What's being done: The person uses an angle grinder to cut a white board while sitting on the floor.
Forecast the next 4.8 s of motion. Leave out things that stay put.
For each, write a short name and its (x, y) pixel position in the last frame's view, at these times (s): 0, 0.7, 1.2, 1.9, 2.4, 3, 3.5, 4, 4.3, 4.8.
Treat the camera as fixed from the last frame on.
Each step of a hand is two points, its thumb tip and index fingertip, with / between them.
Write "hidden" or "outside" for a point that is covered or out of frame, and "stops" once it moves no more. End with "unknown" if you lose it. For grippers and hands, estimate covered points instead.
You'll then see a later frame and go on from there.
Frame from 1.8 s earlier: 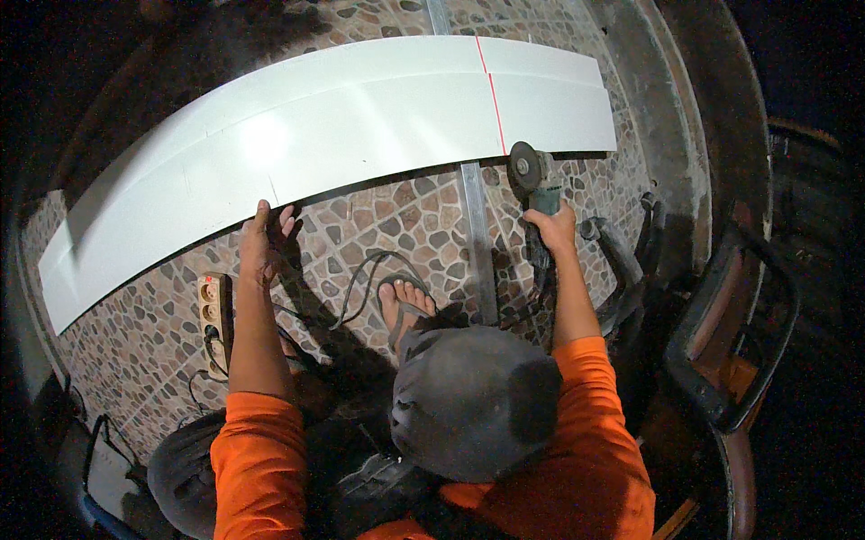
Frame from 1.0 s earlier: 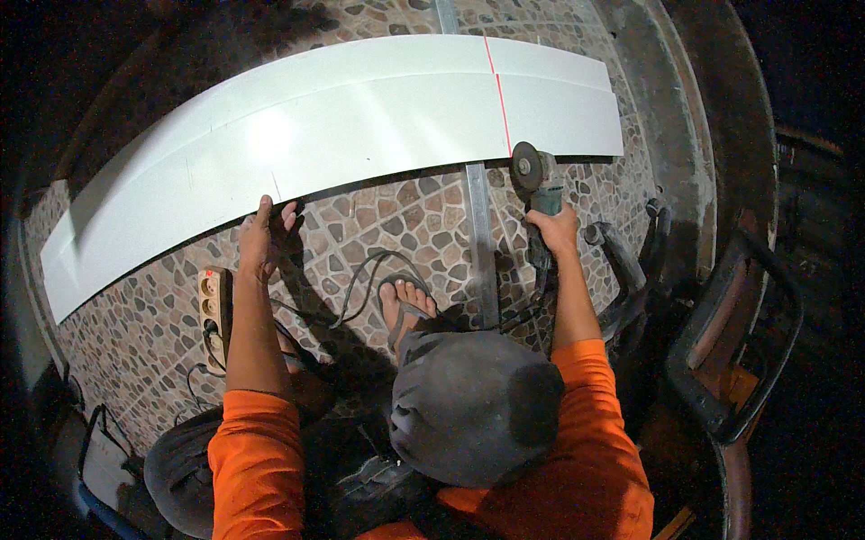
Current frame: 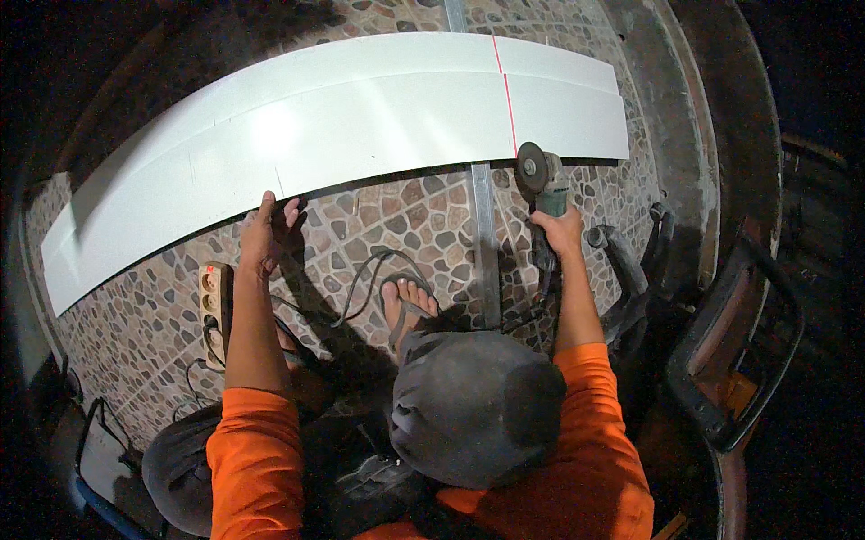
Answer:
green angle grinder: (547, 193) (548, 184) (550, 185) (546, 181) (552, 184) (552, 173) (551, 164) (551, 154) (550, 150) (553, 142)
left hand: (269, 192)/(280, 199) (269, 191)/(284, 200) (270, 190)/(285, 201) (285, 175)/(271, 197) (327, 201)/(296, 128) unknown
right hand: (534, 214)/(545, 205) (535, 207)/(549, 194) (536, 208)/(548, 197) (532, 204)/(544, 195) (540, 204)/(553, 196) (538, 195)/(550, 189) (536, 188)/(549, 182) (534, 179)/(547, 176) (535, 174)/(546, 170) (540, 166)/(551, 163)

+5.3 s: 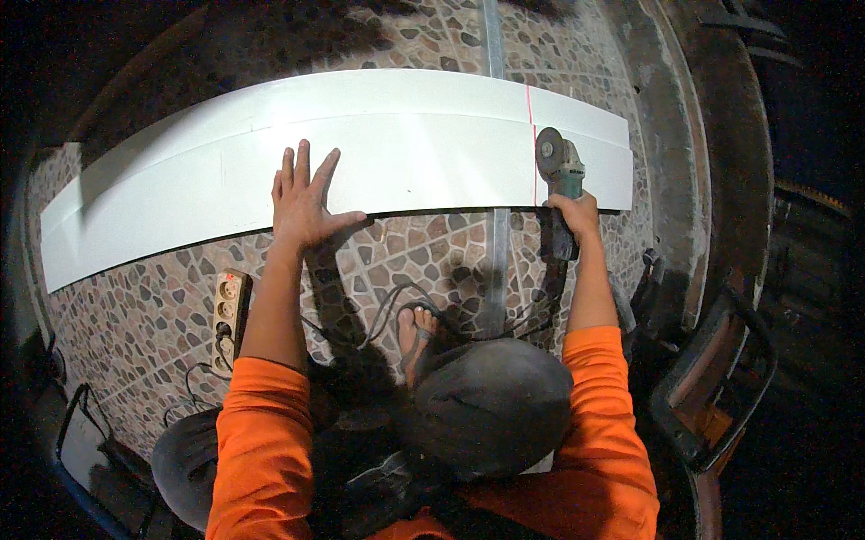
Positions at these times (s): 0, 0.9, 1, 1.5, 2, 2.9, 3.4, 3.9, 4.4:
green angle grinder: (565, 180) (563, 160) (562, 159) (563, 170) (566, 208) (561, 221) (562, 193) (561, 164) (563, 161)
right hand: (550, 201)/(559, 199) (550, 180)/(555, 181) (550, 178)/(556, 181) (553, 192)/(559, 191) (554, 229)/(563, 224) (550, 244)/(559, 240) (549, 215)/(557, 215) (548, 184)/(556, 183) (550, 180)/(556, 181)

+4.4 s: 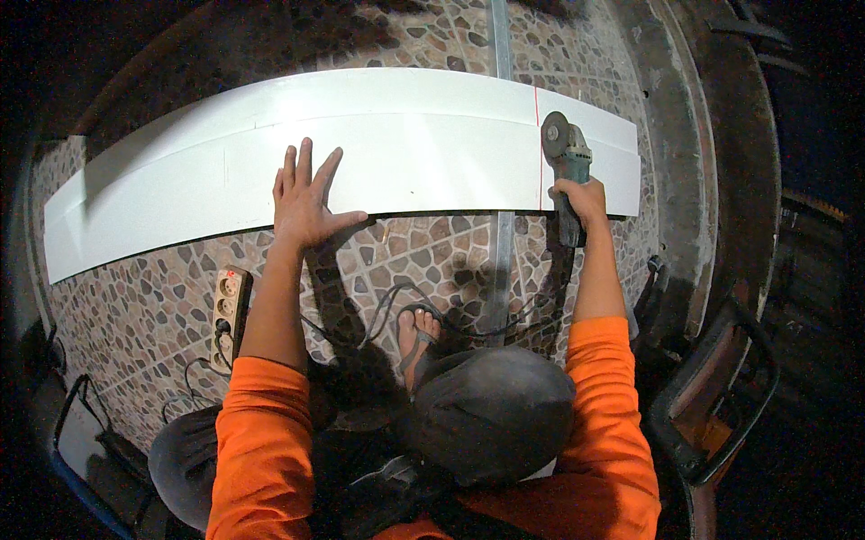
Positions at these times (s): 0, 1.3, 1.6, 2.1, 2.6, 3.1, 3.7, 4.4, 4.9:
green angle grinder: (570, 165) (566, 160) (566, 160) (566, 162) (568, 184) (566, 211) (561, 233) (560, 242) (557, 246)
right hand: (557, 184)/(563, 186) (553, 180)/(556, 179) (554, 181)/(558, 180) (554, 182)/(557, 181) (557, 206)/(562, 200) (553, 233)/(559, 227) (551, 254)/(560, 242) (546, 264)/(555, 252) (544, 267)/(552, 257)

